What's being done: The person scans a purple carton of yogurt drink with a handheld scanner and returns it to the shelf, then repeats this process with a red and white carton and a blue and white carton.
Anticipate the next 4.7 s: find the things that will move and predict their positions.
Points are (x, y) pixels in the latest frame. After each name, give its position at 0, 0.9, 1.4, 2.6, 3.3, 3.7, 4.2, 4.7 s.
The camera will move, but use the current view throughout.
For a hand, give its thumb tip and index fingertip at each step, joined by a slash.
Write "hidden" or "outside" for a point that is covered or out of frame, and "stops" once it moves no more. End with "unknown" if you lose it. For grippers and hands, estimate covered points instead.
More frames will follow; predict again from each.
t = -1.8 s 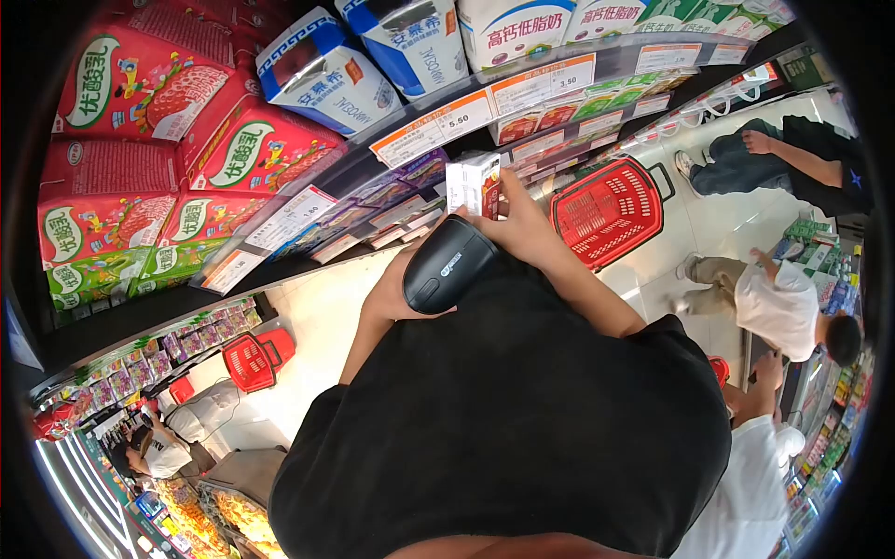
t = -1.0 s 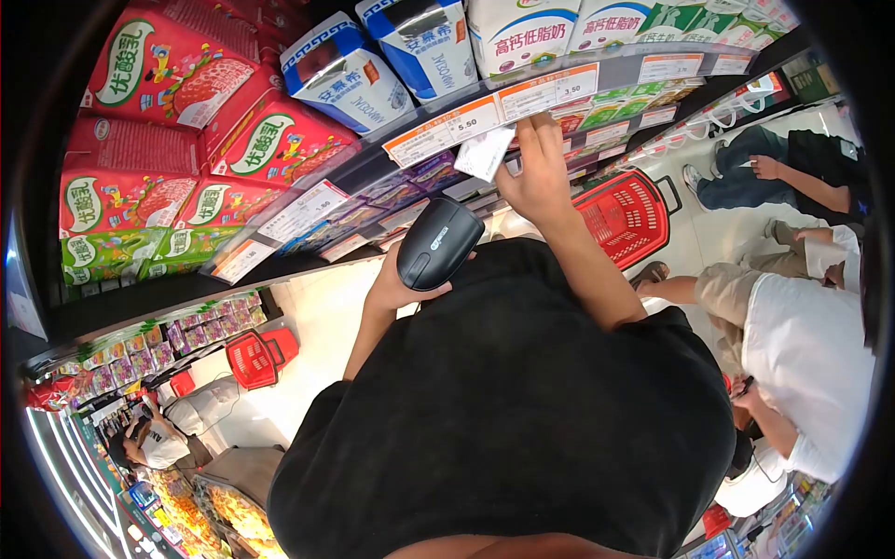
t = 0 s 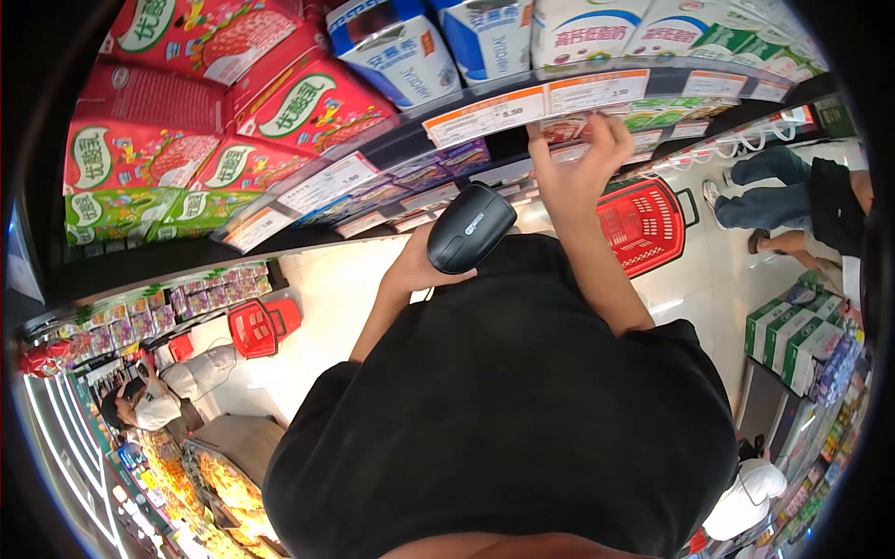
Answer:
black handheld barcode scanner: (470, 229) (449, 228) (464, 225) (484, 223) (478, 224) (457, 226) (424, 250) (428, 253)
purple yogurt drink carton: hidden hidden (564, 173) (560, 172) (559, 177) (564, 188) (489, 172) (465, 149)
left hand: (472, 276)/(468, 227) (455, 271)/(448, 215) (464, 270)/(465, 221) (479, 266)/(480, 196) (471, 266)/(474, 196) (423, 260)/(464, 199) (388, 271)/(445, 222) (383, 282)/(442, 230)
right hand: (537, 131)/(583, 115) (464, 150)/(508, 106) (571, 168)/(586, 147) (549, 168)/(574, 149) (563, 174)/(566, 149) (604, 174)/(537, 150) (488, 172)/(505, 127) (461, 148)/(480, 106)

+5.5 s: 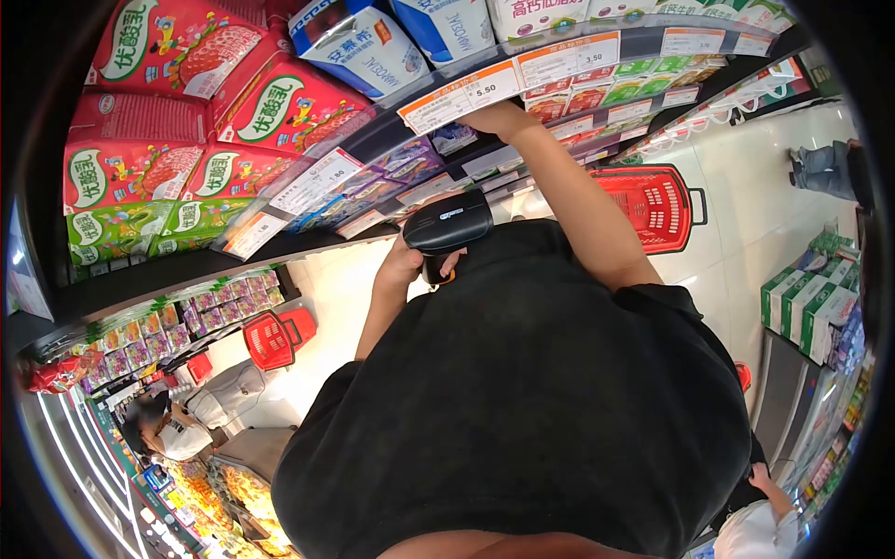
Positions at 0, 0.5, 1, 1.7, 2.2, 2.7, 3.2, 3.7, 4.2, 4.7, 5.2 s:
black handheld barcode scanner: (447, 224) (446, 218) (457, 219) (438, 235) (441, 231) (431, 220) (432, 215) (432, 215) (432, 217) (446, 222) (505, 245)
purple yogurt drink carton: hidden hidden hidden hidden hidden (520, 181) (518, 166) (517, 167) stops
left hand: (412, 260)/(460, 203) (413, 257)/(458, 195) (423, 254)/(465, 196) (410, 275)/(445, 207) (412, 269)/(447, 202) (397, 255)/(446, 199) (397, 249)/(445, 194) (404, 252)/(441, 194) (405, 254)/(442, 197) (435, 274)/(441, 188) (503, 290)/(510, 207)
right hand: (442, 112)/(438, 92) (465, 121)/(462, 88) (463, 146)/(453, 109) (398, 144)/(388, 120) (443, 116)/(438, 108) (540, 177)/(509, 130) (551, 153)/(499, 140) (547, 156)/(491, 145) (538, 148)/(493, 140) (546, 139)/(506, 141) (520, 154)/(500, 145)

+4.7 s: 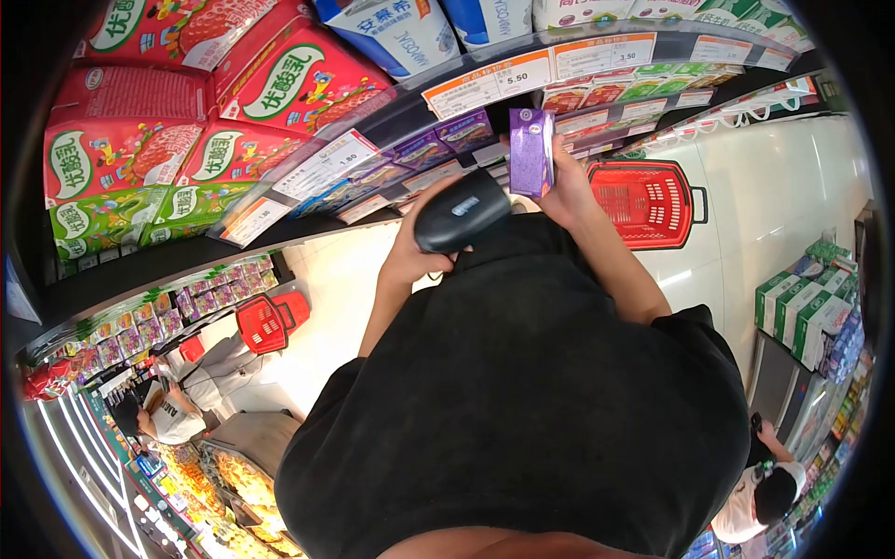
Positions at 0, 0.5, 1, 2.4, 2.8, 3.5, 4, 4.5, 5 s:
black handheld barcode scanner: (460, 212) (520, 239) (486, 222) (456, 200) (459, 204) (468, 219) (472, 220) (485, 217) (484, 217)
left hand: (449, 268)/(455, 177) (516, 285)/(527, 200) (482, 278)/(480, 187) (464, 232)/(448, 167) (463, 242)/(456, 175) (465, 258)/(473, 190) (470, 257)/(477, 190) (479, 253)/(489, 187) (480, 253)/(488, 187)
right hand: (562, 132)/(520, 131) (538, 146)/(516, 135) (542, 141)/(514, 135) (566, 133)/(522, 122) (556, 141)/(533, 122) (557, 128)/(536, 114) (543, 120)/(527, 90) (518, 149)/(516, 103) (522, 164)/(519, 118)

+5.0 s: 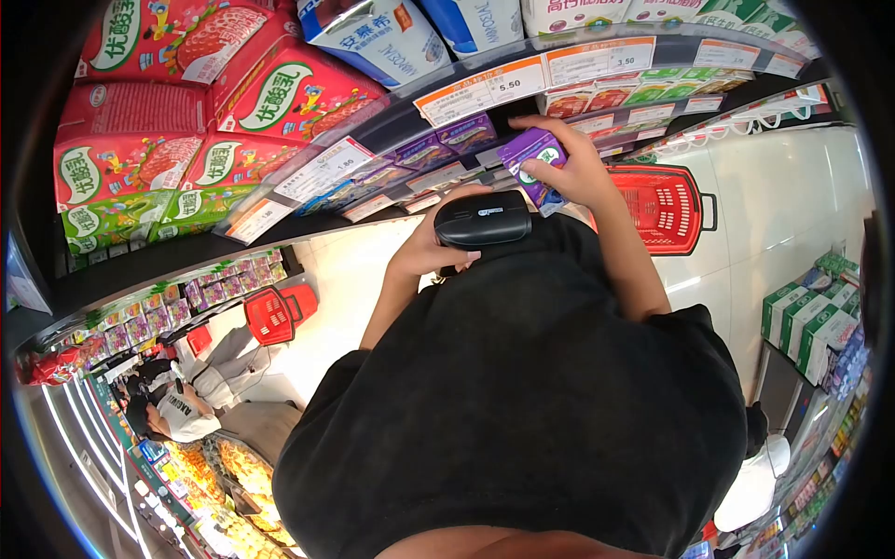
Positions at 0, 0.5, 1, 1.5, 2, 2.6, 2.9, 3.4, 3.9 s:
black handheld barcode scanner: (482, 221) (498, 229) (467, 246) (427, 246) (401, 284) (424, 305) (435, 295) (423, 287) (415, 280)
purple yogurt drink carton: (536, 168) (576, 178) (551, 169) (506, 163) (462, 198) (446, 190) (465, 174) (436, 138) hidden
left hand: (477, 256)/(487, 191) (486, 262)/(512, 202) (454, 279)/(476, 217) (428, 282)/(426, 217) (406, 314)/(396, 258) (419, 322)/(422, 282) (425, 316)/(440, 274) (414, 312)/(427, 261) (413, 306)/(419, 256)
right hand: (521, 169)/(519, 122) (610, 149)/(567, 141) (573, 174)/(540, 153) (537, 161)/(497, 144) (462, 209)/(456, 174) (439, 214)/(453, 168) (455, 204)/(476, 149) (415, 154)/(445, 90) (450, 134)/(439, 92)

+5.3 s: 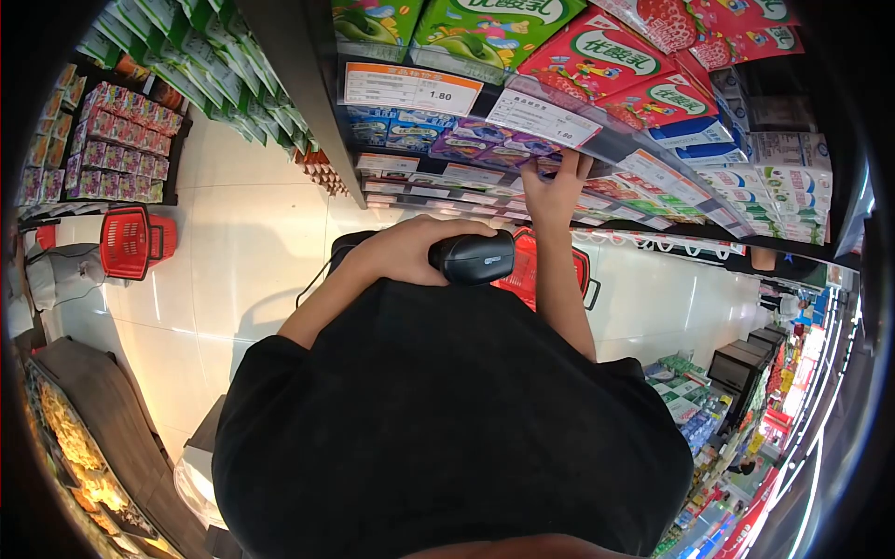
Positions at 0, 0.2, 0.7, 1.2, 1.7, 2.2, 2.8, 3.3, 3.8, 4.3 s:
black handheld barcode scanner: (473, 257) (475, 258) (479, 259) (476, 251) (473, 233) (475, 237) (474, 237) (472, 239) (472, 239) (479, 254)
purple yogurt drink carton: (551, 165) (555, 167) (565, 168) (548, 218) (537, 212) (543, 207) (541, 207) (541, 207) (540, 208) (533, 199)
right hand: (532, 159)/(560, 134) (538, 166)/(567, 140) (536, 169)/(596, 161) (573, 235)/(557, 191) (553, 202)/(528, 195) (530, 206)/(554, 195) (527, 208)/(550, 194) unknown

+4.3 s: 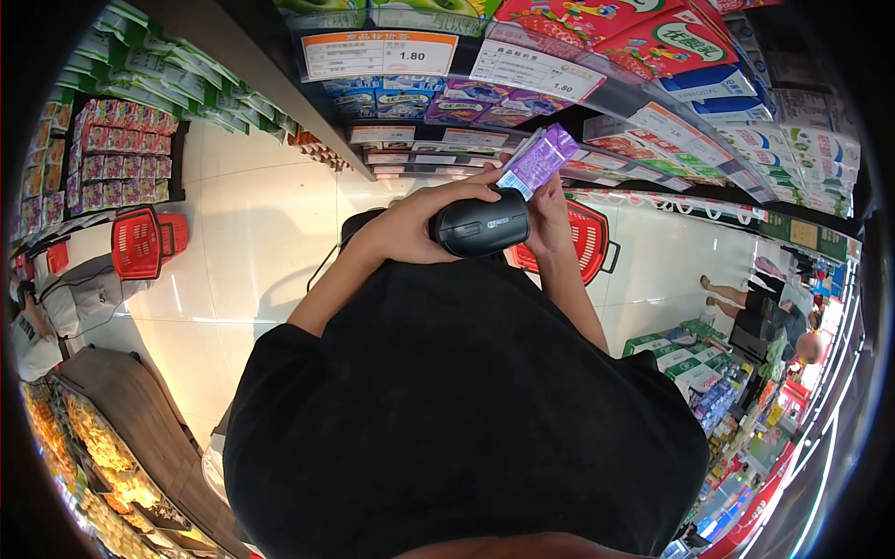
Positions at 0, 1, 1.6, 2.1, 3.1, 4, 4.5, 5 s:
black handheld barcode scanner: (480, 224) (472, 224) (469, 222) (473, 216) (499, 187) (525, 186) (519, 180) (605, 181)
purple yogurt drink carton: (538, 161) (575, 134) (559, 110) hidden hidden (566, 137) (631, 178) (649, 185)
left hand: (465, 254)/(501, 199) (457, 259)/(488, 201) (455, 255)/(486, 197) (460, 250)/(492, 192) (481, 217)/(514, 159) (508, 223)/(539, 156) (504, 199)/(530, 160) (590, 215)/(612, 159)
right hand: (538, 184)/(532, 146) (571, 146)/(592, 122) (561, 119)/(561, 93) (576, 147)/(599, 112) (575, 106)/(580, 92) (568, 143)/(580, 100) (661, 171)/(639, 151) (660, 200)/(645, 164)

